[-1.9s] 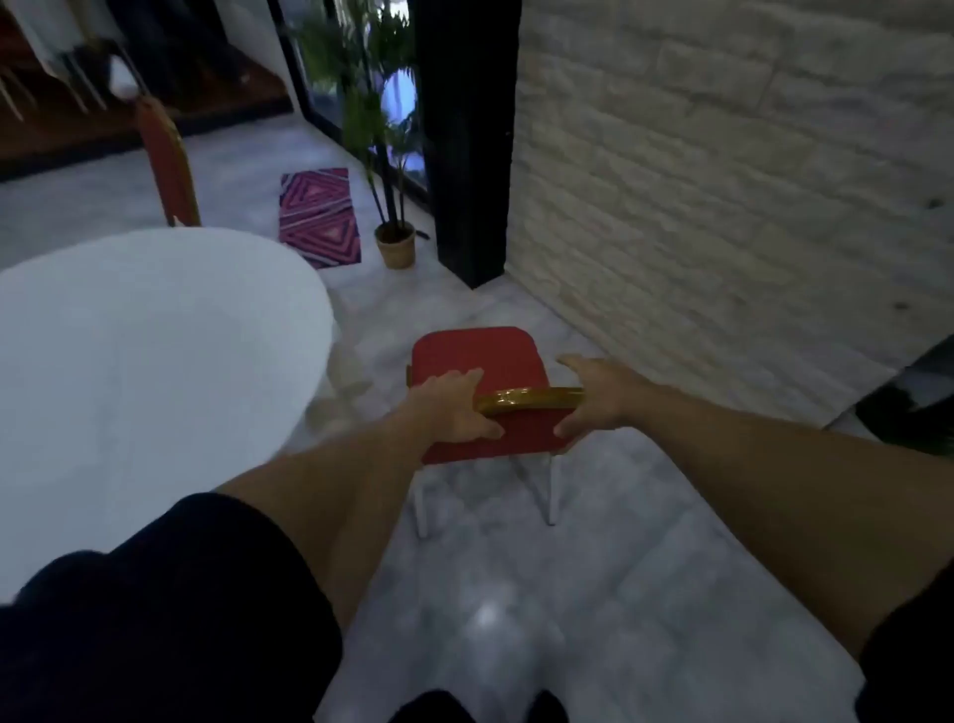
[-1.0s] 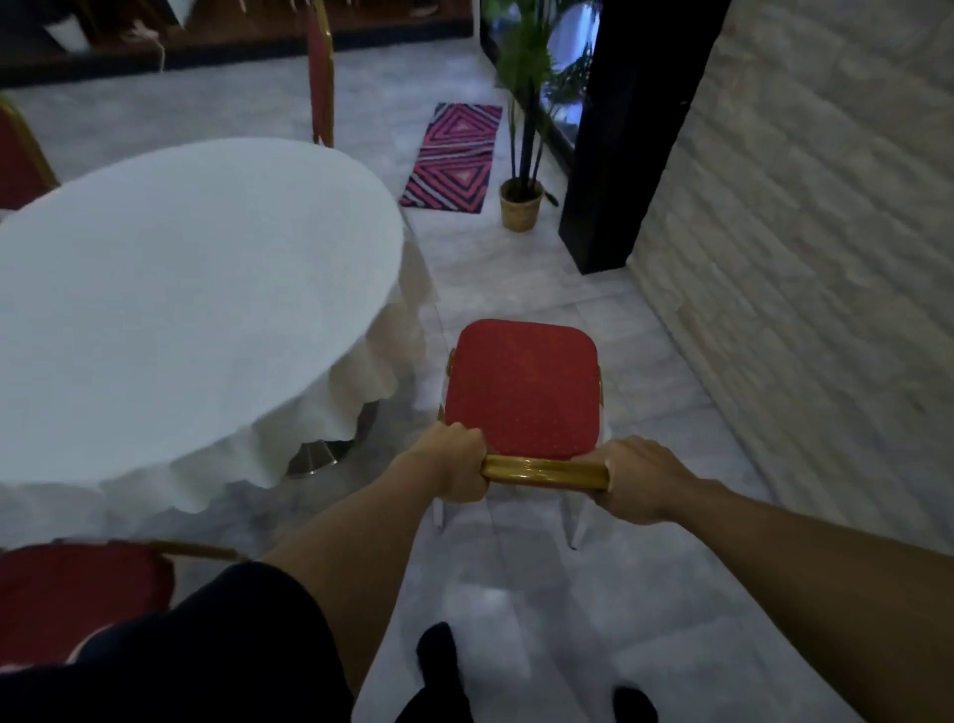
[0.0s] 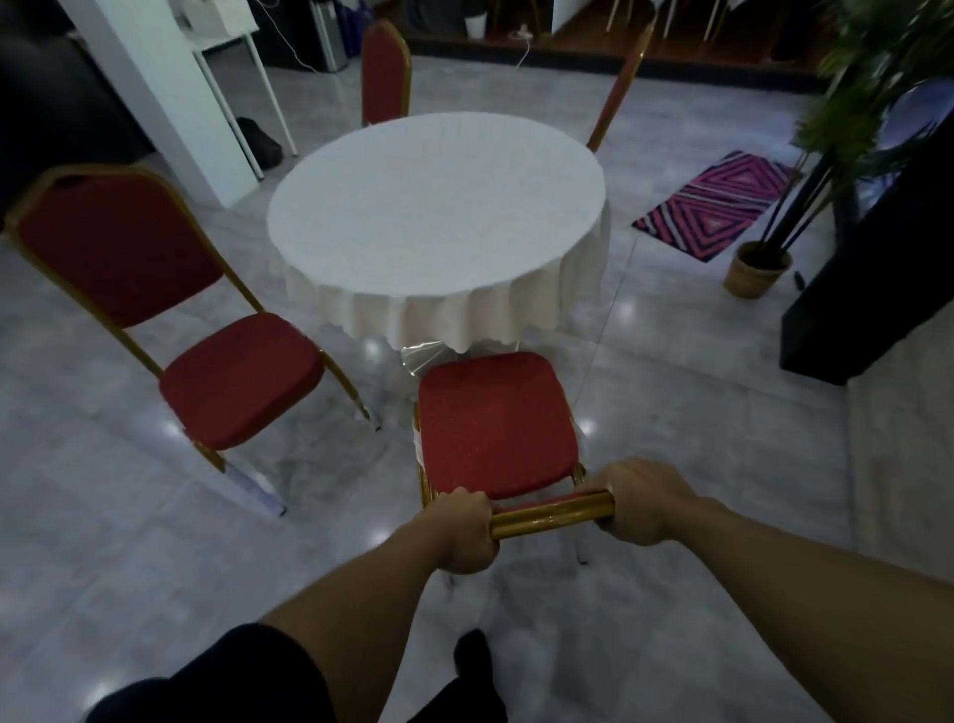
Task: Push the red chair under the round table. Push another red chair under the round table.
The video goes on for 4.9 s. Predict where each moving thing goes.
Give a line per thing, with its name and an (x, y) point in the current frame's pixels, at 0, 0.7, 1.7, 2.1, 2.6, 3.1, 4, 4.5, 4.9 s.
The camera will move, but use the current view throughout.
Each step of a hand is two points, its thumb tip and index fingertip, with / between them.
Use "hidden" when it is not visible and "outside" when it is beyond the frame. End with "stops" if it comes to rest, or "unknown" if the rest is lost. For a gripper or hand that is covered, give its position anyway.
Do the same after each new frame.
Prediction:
red chair with gold frame: (499, 452) (484, 360) (538, 335) stops
red chair with gold frame: (617, 92) (617, 92) (617, 92) (617, 92) (617, 92) (617, 92) (617, 92) (590, 98) (573, 127)
left hand: (490, 538)/(492, 540) (472, 370)/(471, 371) (670, 112)/(634, 101) (738, 75)/(703, 63) (767, 7)/(721, 21) outside outside (666, 31)/(636, 43) (642, 58)/(634, 59)
right hand: (595, 510)/(572, 521) (553, 342)/(539, 349) (684, 134)/(699, 130) (760, 75)/(770, 74) (779, 9)/(788, 8) outside outside (668, 34)/(642, 22) (647, 48)/(633, 53)

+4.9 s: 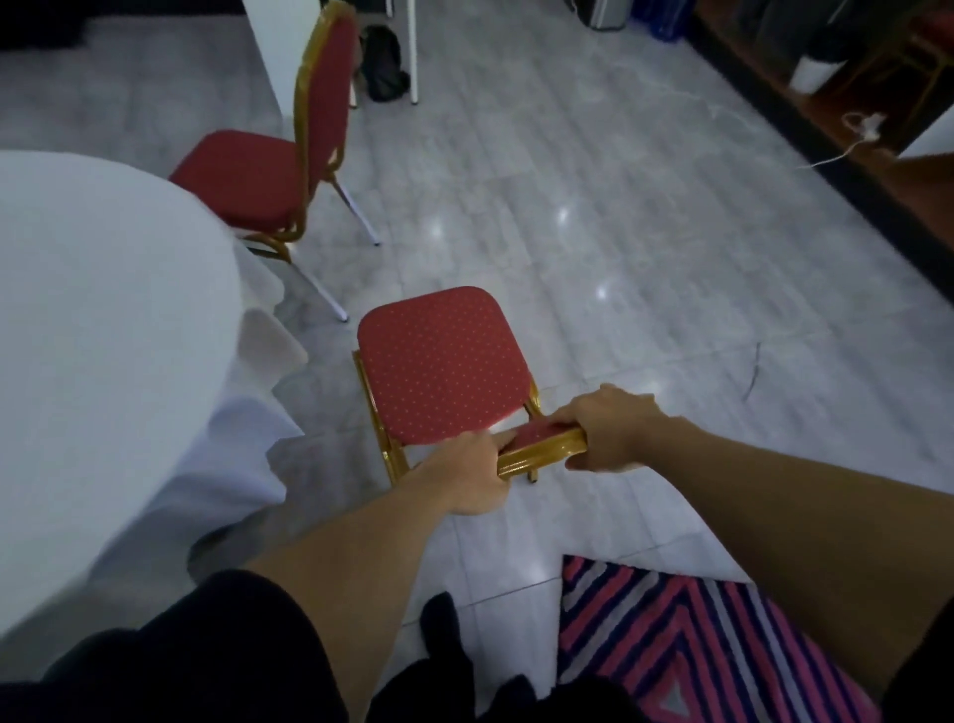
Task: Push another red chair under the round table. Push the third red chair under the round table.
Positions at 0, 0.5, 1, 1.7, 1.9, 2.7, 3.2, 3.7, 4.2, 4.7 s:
red chair with gold frame: (459, 395) (460, 391) (419, 468) (348, 498) (323, 493) (333, 453) stops
red chair with gold frame: (280, 164) (280, 164) (280, 164) (280, 164) (280, 164) (280, 164) (280, 164) (280, 164) (280, 164) (284, 97)
left hand: (505, 473)/(521, 444) (513, 462)/(519, 440) (567, 548)/(559, 532) (455, 561)/(445, 509) (381, 539)/(383, 490) (321, 368)/(267, 381) (330, 54)/(268, 58) outside outside (345, 19)/(306, 32)
right hand: (563, 457)/(541, 429) (581, 436)/(567, 437) (598, 468)/(577, 485) (476, 463)/(456, 492) (413, 445)/(394, 476) (346, 376)/(315, 358) (356, 58)/(341, 65) outside outside (361, 8)/outside

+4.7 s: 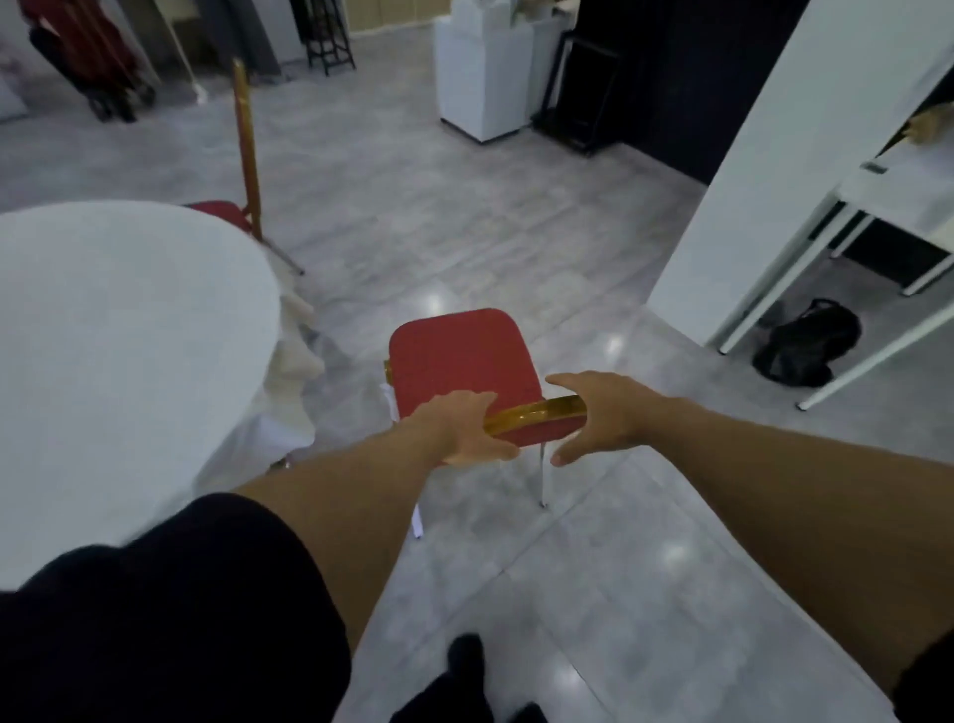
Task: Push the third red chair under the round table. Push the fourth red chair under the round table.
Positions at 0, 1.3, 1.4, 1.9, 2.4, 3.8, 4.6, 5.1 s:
red chair with gold frame: (474, 391) (449, 445) (446, 459) (408, 460) (363, 434) (360, 389) stops
left hand: (523, 446)/(494, 396) (574, 484)/(573, 467) (592, 491)/(583, 478) (541, 465)/(538, 445) (446, 369)/(434, 362) (352, 122)/(305, 127) (301, 35)/(268, 47) (283, 38)/(256, 57)
right hand: (546, 464)/(548, 376) (614, 406)/(593, 434) (619, 407)/(600, 440) (559, 375)/(567, 406) (453, 297)/(444, 327) (370, 108)/(342, 114) (305, 31)/(296, 27) (283, 18)/(264, 14)

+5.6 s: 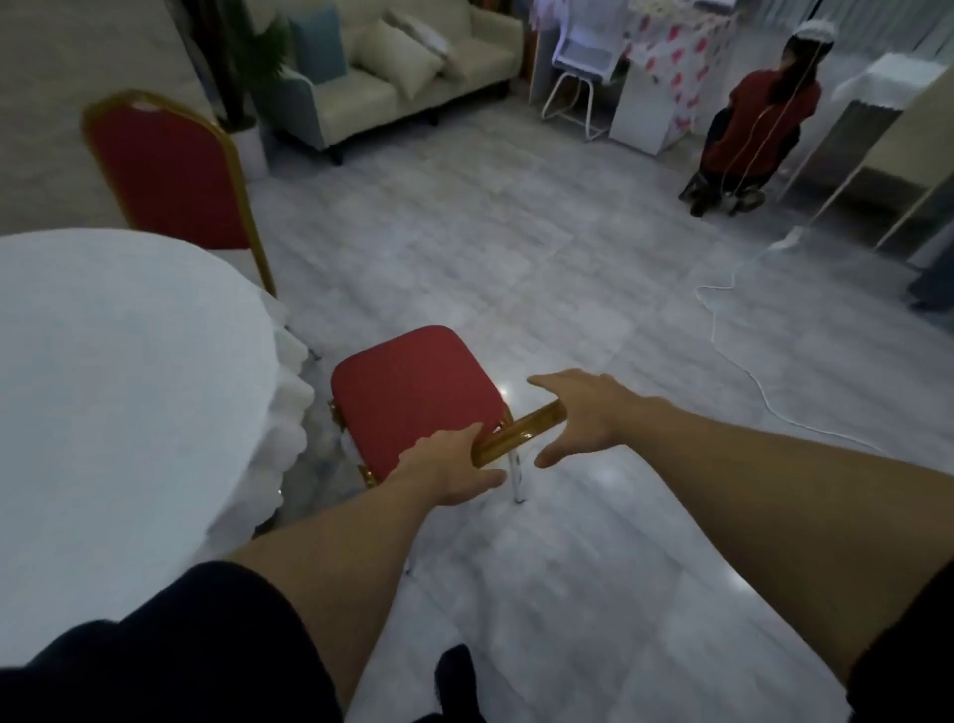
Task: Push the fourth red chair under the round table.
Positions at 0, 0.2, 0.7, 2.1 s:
red chair with gold frame: (435, 417) (435, 419) (436, 420) (353, 502)
left hand: (507, 472)/(476, 423) (487, 482)/(466, 452) (480, 477)/(485, 466) (453, 504)/(454, 496)
right hand: (530, 463)/(531, 377) (530, 473)/(505, 412) (553, 432)/(542, 445) (462, 402)/(438, 444)

